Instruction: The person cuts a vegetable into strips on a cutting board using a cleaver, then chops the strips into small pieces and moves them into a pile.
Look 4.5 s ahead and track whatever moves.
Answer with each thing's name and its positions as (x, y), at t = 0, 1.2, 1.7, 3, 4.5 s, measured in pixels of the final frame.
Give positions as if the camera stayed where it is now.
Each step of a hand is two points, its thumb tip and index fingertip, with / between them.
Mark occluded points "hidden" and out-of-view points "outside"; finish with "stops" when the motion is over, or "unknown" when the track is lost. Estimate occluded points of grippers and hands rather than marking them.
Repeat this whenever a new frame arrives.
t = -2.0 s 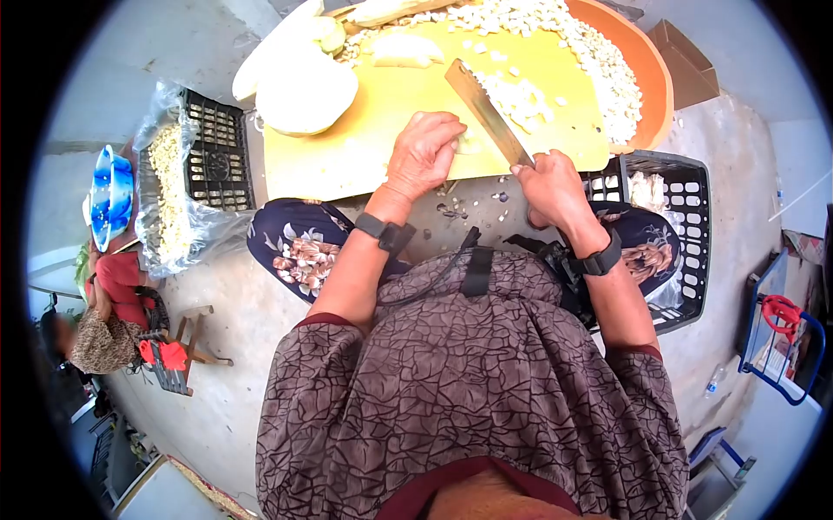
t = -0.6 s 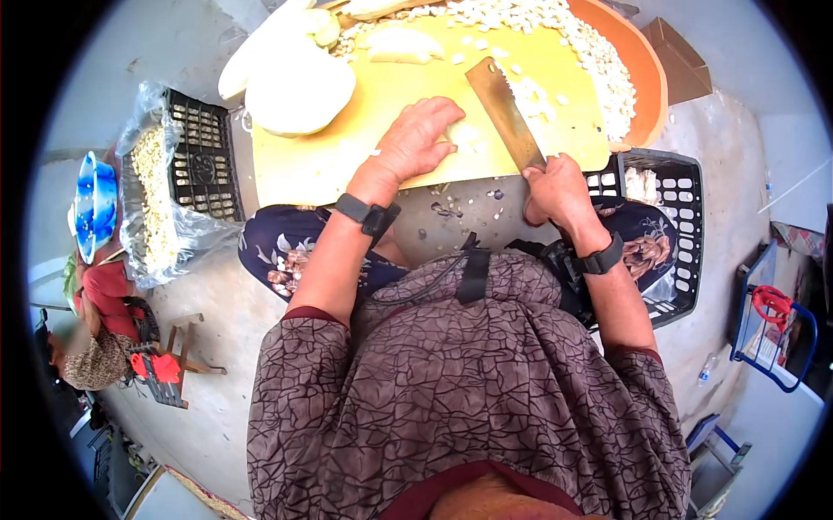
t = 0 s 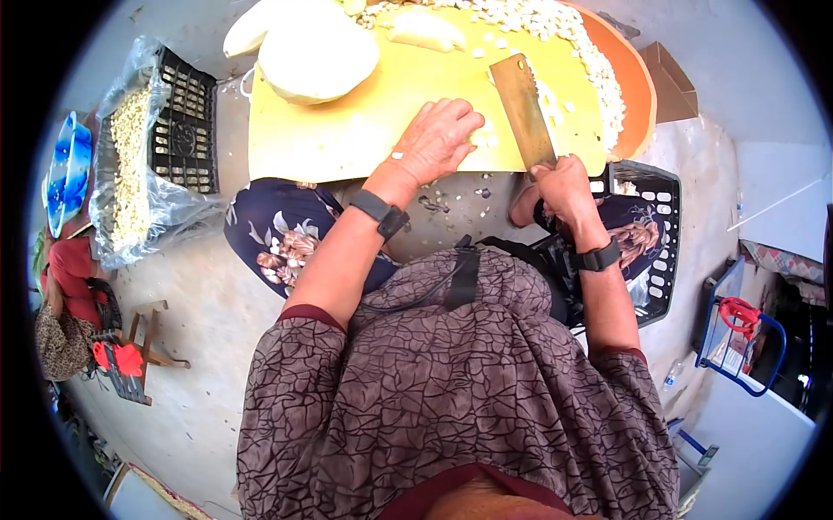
steel cleaver: (525, 114) (516, 109) (511, 113) (518, 111) (505, 126)

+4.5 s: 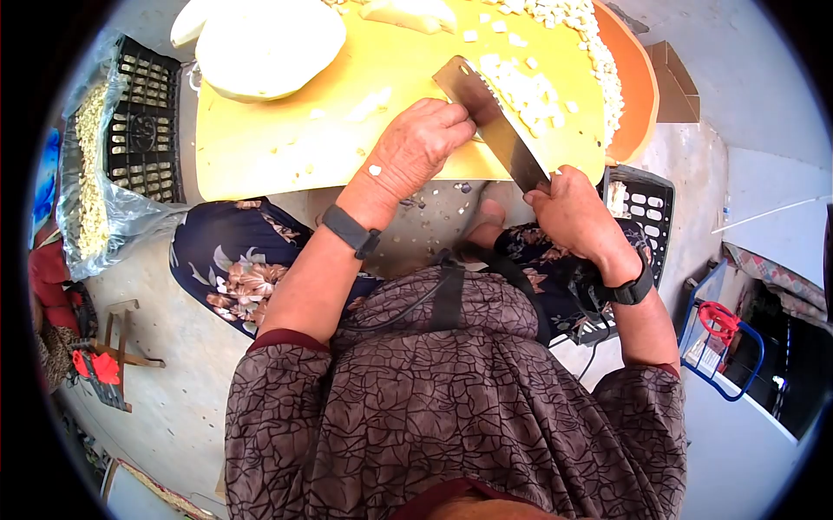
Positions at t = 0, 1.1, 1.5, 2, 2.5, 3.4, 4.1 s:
steel cleaver: (495, 126) (494, 79) (508, 98) (473, 109) (495, 104) (472, 126) (463, 191)
pale vegetable slice: hidden (464, 137) (466, 138) (461, 130) (458, 134) (476, 145) (500, 149)
left hand: (451, 136)/(465, 127) (458, 143)/(462, 133) (459, 146)/(471, 134) (459, 142)/(463, 126) (449, 141)/(460, 127) (427, 115)/(430, 107) (488, 169)/(515, 146)
right hand: (530, 195)/(546, 199) (508, 153)/(512, 163) (520, 165)/(526, 176) (503, 170)/(512, 176) (517, 167)/(524, 169) (527, 182)/(530, 179) (547, 215)/(550, 200)

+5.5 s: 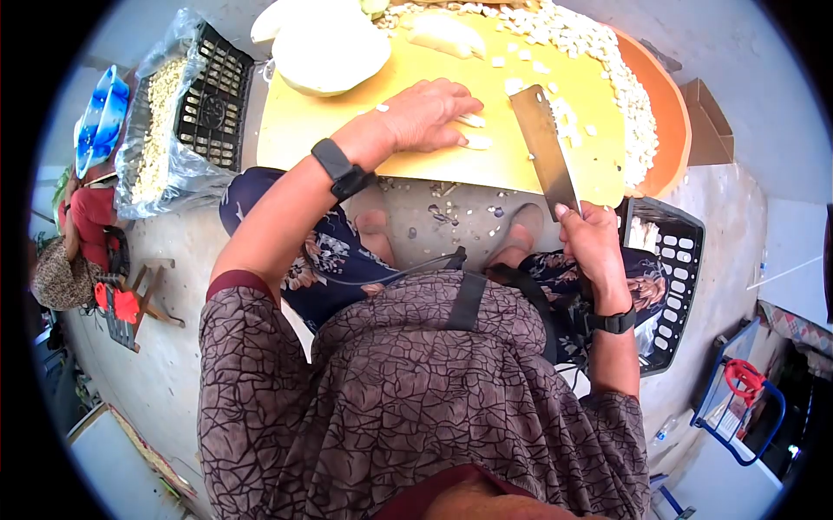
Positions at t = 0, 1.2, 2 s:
pale vegetable slice: (474, 142) (474, 142) (500, 144)
pale vegetable strip: (470, 121) (466, 125) (500, 140)
left hand: (458, 134)/(475, 106) (443, 127)/(459, 114) (488, 153)/(494, 141)

